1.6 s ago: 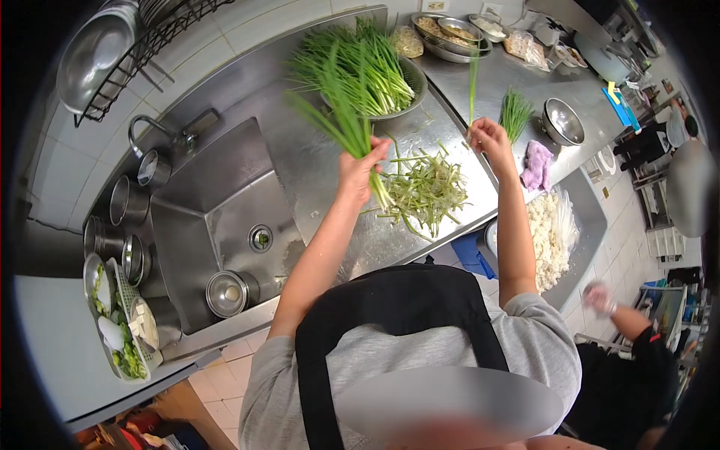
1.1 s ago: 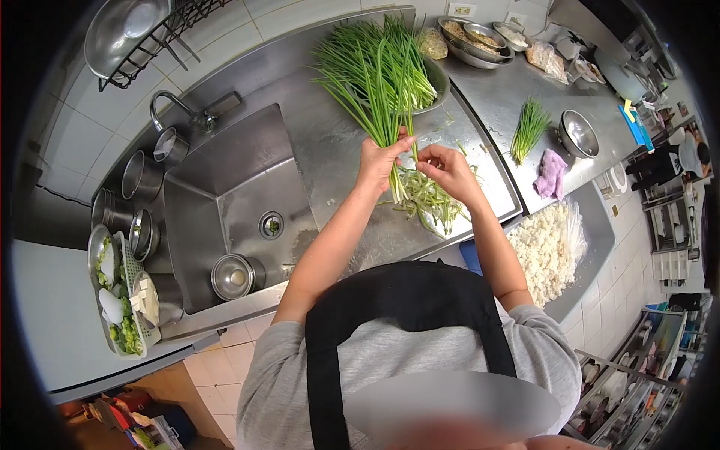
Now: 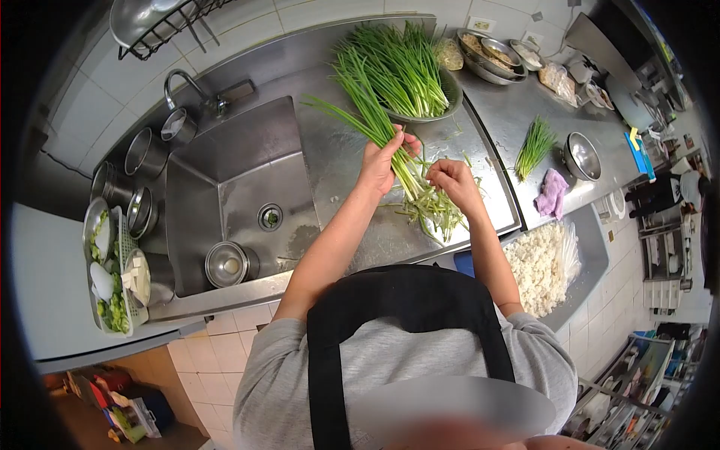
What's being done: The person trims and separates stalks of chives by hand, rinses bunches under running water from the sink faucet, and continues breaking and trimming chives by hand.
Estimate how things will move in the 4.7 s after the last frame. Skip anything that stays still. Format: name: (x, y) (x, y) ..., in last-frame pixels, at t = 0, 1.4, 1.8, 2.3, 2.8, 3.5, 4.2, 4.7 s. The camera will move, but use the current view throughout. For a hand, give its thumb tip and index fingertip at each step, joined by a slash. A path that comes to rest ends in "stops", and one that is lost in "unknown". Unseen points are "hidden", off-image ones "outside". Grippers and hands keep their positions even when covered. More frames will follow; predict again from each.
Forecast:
thick bunch of chives: (376, 124) (399, 118) (394, 117) (387, 115) (353, 123) (185, 185) (187, 149) (178, 152)
single chive stalk: (394, 137) (445, 116) (422, 124) (408, 118) (378, 135) hidden hidden hidden
metal faucet handle: (221, 105) (221, 105) (221, 105) (221, 105) (221, 105) (221, 105) (207, 112) (203, 108)
left hand: (401, 133)/(401, 132) (431, 138)/(423, 131) (424, 136)/(415, 130) (409, 125)/(407, 118) (377, 132)/(375, 128) (205, 171)/(208, 169) (202, 137)/(204, 136) (193, 140)/(196, 140)
right hand: (431, 175)/(430, 177) (454, 150)/(454, 153) (431, 164)/(432, 167) (438, 153)/(436, 154) (403, 168)/(405, 170) (242, 147)/(236, 157) (203, 119)/(200, 116) (213, 121)/(213, 127)

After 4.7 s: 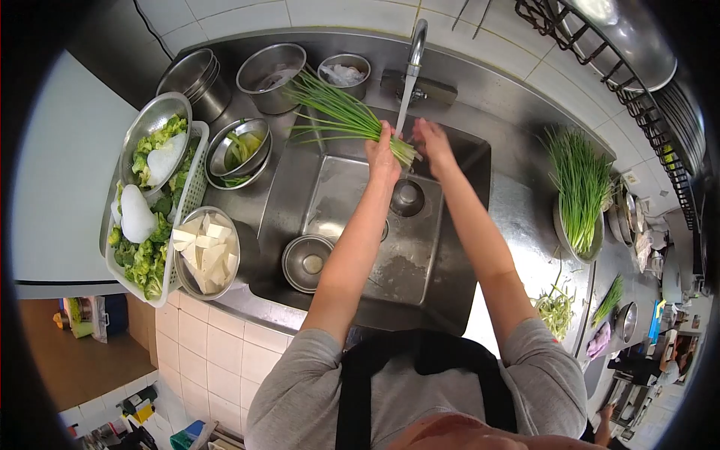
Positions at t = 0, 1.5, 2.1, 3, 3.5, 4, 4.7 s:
thick bunch of chives: (354, 120) (351, 127) (349, 118) (357, 130) (331, 137) (364, 140) (366, 179)
left hand: (388, 124)/(387, 124) (391, 127)/(391, 127) (389, 116)/(389, 118) (397, 127)/(401, 123) (363, 125)/(364, 123) (399, 137)/(401, 135) (418, 190)/(419, 186)
right hand: (421, 119)/(409, 122) (404, 139)/(407, 136) (415, 120)/(408, 124) (408, 141)/(407, 146) (388, 129)/(386, 129) (427, 114)/(431, 113) (433, 148)/(436, 143)

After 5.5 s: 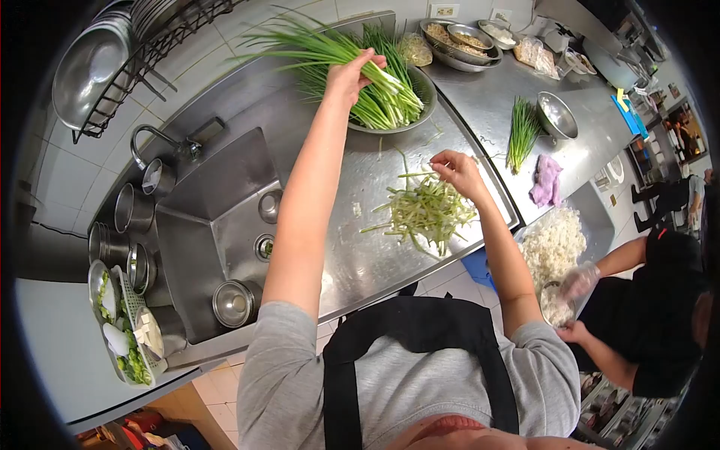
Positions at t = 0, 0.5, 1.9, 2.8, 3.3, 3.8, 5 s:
thick bunch of chives: (335, 54) (363, 89) stops
few thin chive stalks: hidden hidden (395, 161) (378, 178) (364, 176) (349, 173) (346, 172)
left hand: (369, 55)/(368, 58) (350, 144)/(350, 137) (396, 190)/(398, 183) (380, 202)/(382, 199) (381, 197)/(378, 190) (372, 190)/(371, 182) (371, 187)/(372, 185)
right hand: (435, 167)/(435, 163) (528, 148)/(529, 148) (414, 195)/(416, 190) (388, 184)/(388, 187) (405, 184)/(405, 183) (390, 209)/(390, 210) (386, 202)/(387, 202)

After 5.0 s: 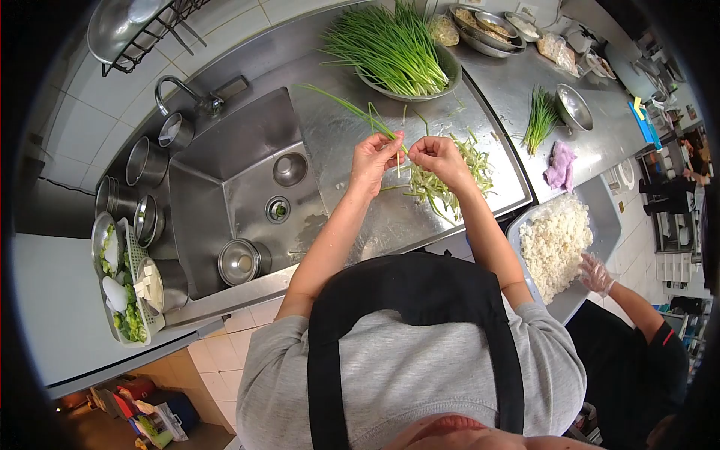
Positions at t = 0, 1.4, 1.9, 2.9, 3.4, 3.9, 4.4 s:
few thin chive stalks: (376, 124) (379, 131) (391, 116) (398, 114) stops

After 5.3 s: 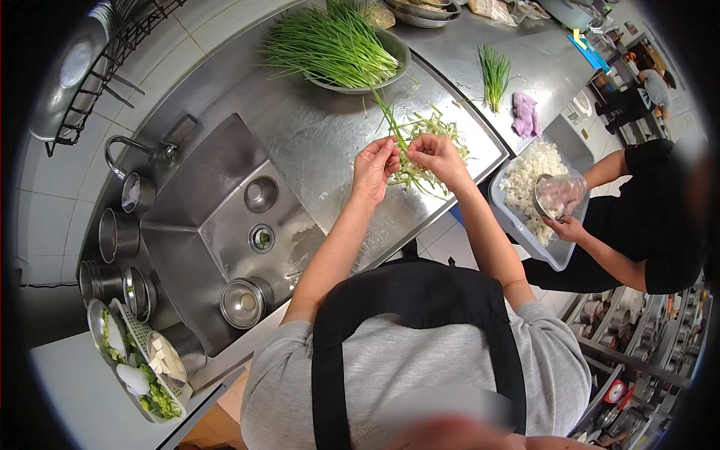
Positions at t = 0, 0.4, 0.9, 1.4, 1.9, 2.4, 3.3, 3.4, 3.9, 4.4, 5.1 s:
few thin chive stalks: (393, 124) (385, 118) (397, 107) (397, 104) (403, 109) (408, 114) (408, 112) (408, 111) (391, 112) stops
left hand: (389, 141)/(394, 139) (384, 139)/(388, 136) (390, 129)/(396, 124) (392, 127)/(395, 121) (391, 126)/(401, 124) (397, 131)/(408, 130) (396, 127)/(410, 130) (394, 126)/(407, 126) (374, 126)/(389, 126) (382, 125)/(396, 127) (378, 126)/(394, 139)
right hand: (409, 154)/(411, 154) (404, 148)/(406, 149) (415, 134)/(417, 135) (415, 129)/(417, 129) (422, 137)/(424, 137) (426, 145)/(428, 144) (428, 139)/(428, 136) (427, 138)/(429, 135) (410, 135)/(412, 132) (415, 139)/(417, 136) (417, 137)/(418, 134)

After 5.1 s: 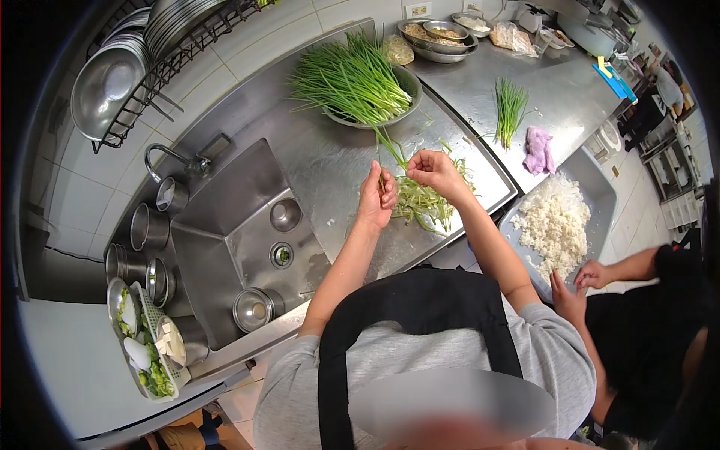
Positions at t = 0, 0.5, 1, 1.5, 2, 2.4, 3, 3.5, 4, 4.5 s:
few thin chive stalks: (389, 150) (361, 143) (339, 151) (403, 149) (421, 157) (413, 156) (380, 160) (355, 167) (356, 158) (342, 157)
left hand: (372, 163)/(387, 175) (378, 163)/(379, 164) (351, 151)/(355, 150) (414, 149)/(420, 156) (436, 158)/(442, 170) (427, 156)/(433, 154) (398, 154)/(402, 153) (376, 157)/(377, 158) (378, 152)/(380, 152) (360, 161)/(360, 155)
right hand: (409, 173)/(410, 170) (388, 163)/(392, 166) (415, 159)/(416, 166) (444, 163)/(442, 162) (458, 136)/(456, 131) (453, 136)/(454, 134) (434, 173)/(434, 168) (425, 154)/(426, 155) (419, 166)/(415, 163) (481, 123)/(483, 120)

